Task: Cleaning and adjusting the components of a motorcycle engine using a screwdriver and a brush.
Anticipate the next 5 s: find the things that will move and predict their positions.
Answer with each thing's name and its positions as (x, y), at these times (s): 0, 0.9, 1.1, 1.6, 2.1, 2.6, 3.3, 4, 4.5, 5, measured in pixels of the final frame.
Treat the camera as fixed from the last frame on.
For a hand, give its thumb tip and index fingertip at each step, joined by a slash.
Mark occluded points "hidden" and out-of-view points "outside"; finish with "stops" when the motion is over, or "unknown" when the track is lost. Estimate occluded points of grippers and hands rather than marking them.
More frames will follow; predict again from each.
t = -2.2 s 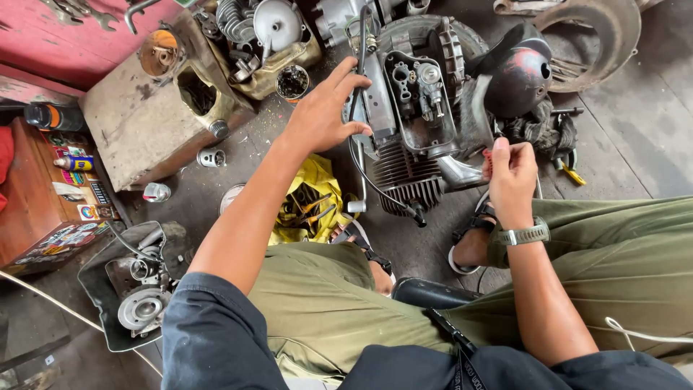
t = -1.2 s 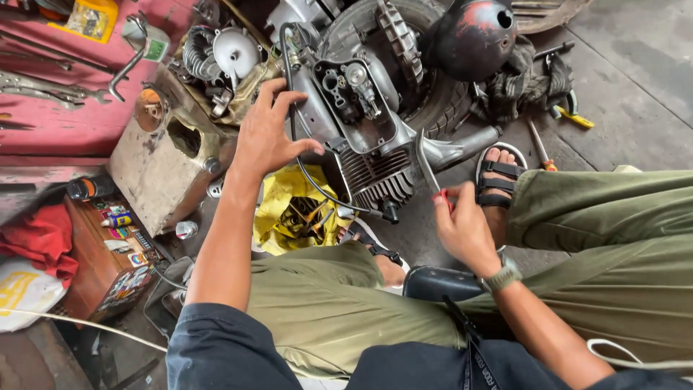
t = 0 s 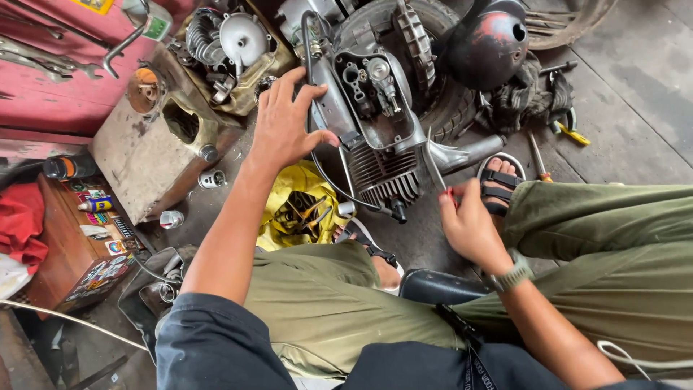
wire brush with red handle: (436, 175) (444, 181) (442, 181) (441, 174) (436, 183) (436, 170) (440, 163) (440, 161) stops
right hand: (445, 197)/(455, 198) (452, 200)/(460, 203) (451, 200)/(458, 202) (449, 192)/(457, 194) (444, 205)/(455, 198) (440, 196)/(450, 192) (445, 185)/(453, 182) stops

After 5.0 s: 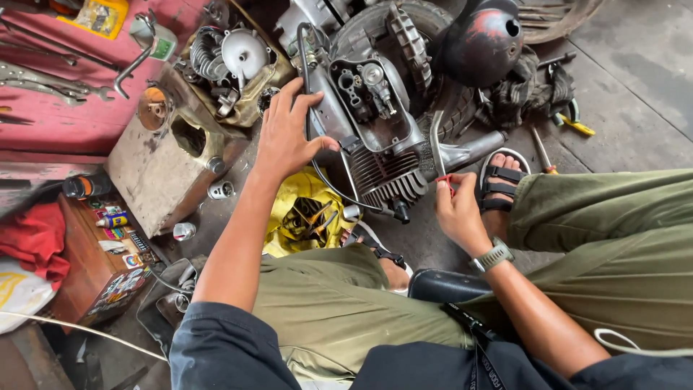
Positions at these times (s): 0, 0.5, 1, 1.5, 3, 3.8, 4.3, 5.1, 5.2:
right hand: (444, 184)/(450, 179) (444, 186)/(450, 181) (449, 183)/(456, 178) (443, 187)/(434, 196) (441, 184)/(439, 202) (440, 188)/(436, 204) (439, 186)/(437, 203) (437, 190)/(437, 209) (443, 185)/(445, 205)

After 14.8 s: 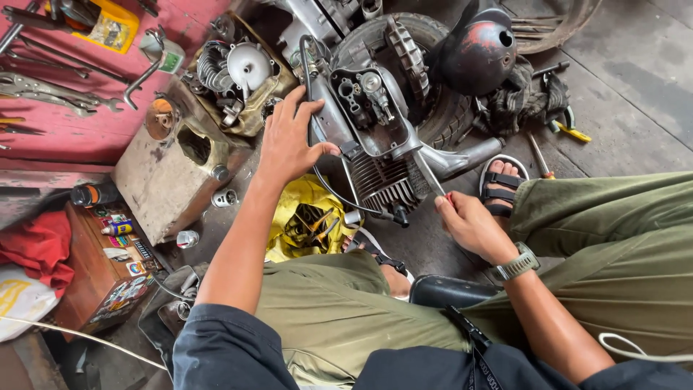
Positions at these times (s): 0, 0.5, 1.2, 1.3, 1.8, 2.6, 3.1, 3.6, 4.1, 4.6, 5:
wire brush with red handle: (429, 177) (438, 175) (443, 193) (442, 192) (431, 191) (438, 181) (440, 139) (443, 137) (487, 130) (472, 138) (492, 137)
right hand: (437, 200)/(444, 219) (443, 199)/(450, 218) (452, 221)/(465, 231) (456, 222)/(464, 231) (439, 216)/(449, 221) (444, 208)/(455, 215) (448, 165)/(457, 175) (453, 164)/(460, 177) (486, 156)/(489, 169) (474, 168)/(479, 177) (486, 166)/(490, 175)

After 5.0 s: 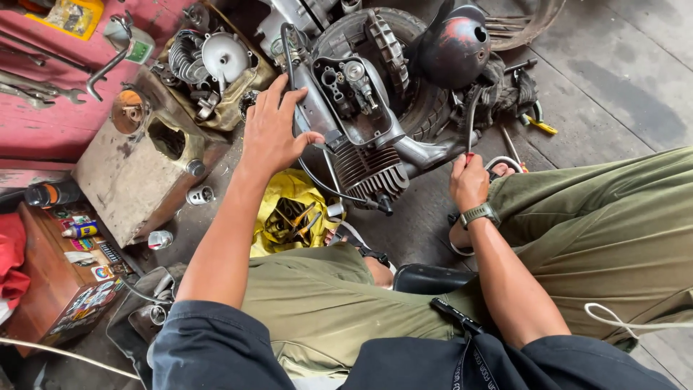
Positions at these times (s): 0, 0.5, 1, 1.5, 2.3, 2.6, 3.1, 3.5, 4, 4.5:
wire brush with red handle: (470, 128) (462, 129) (457, 138) (456, 135) (454, 137) (432, 139) (448, 132) (435, 138) (466, 126) (447, 128)
right hand: (464, 156)/(468, 166) (455, 157)/(460, 164) (447, 167)/(449, 170) (445, 164)/(448, 168) (444, 165)/(446, 172) (431, 167)/(435, 173) (443, 163)/(449, 166) (436, 167)/(442, 180) (461, 156)/(467, 160) (449, 157)/(454, 165)

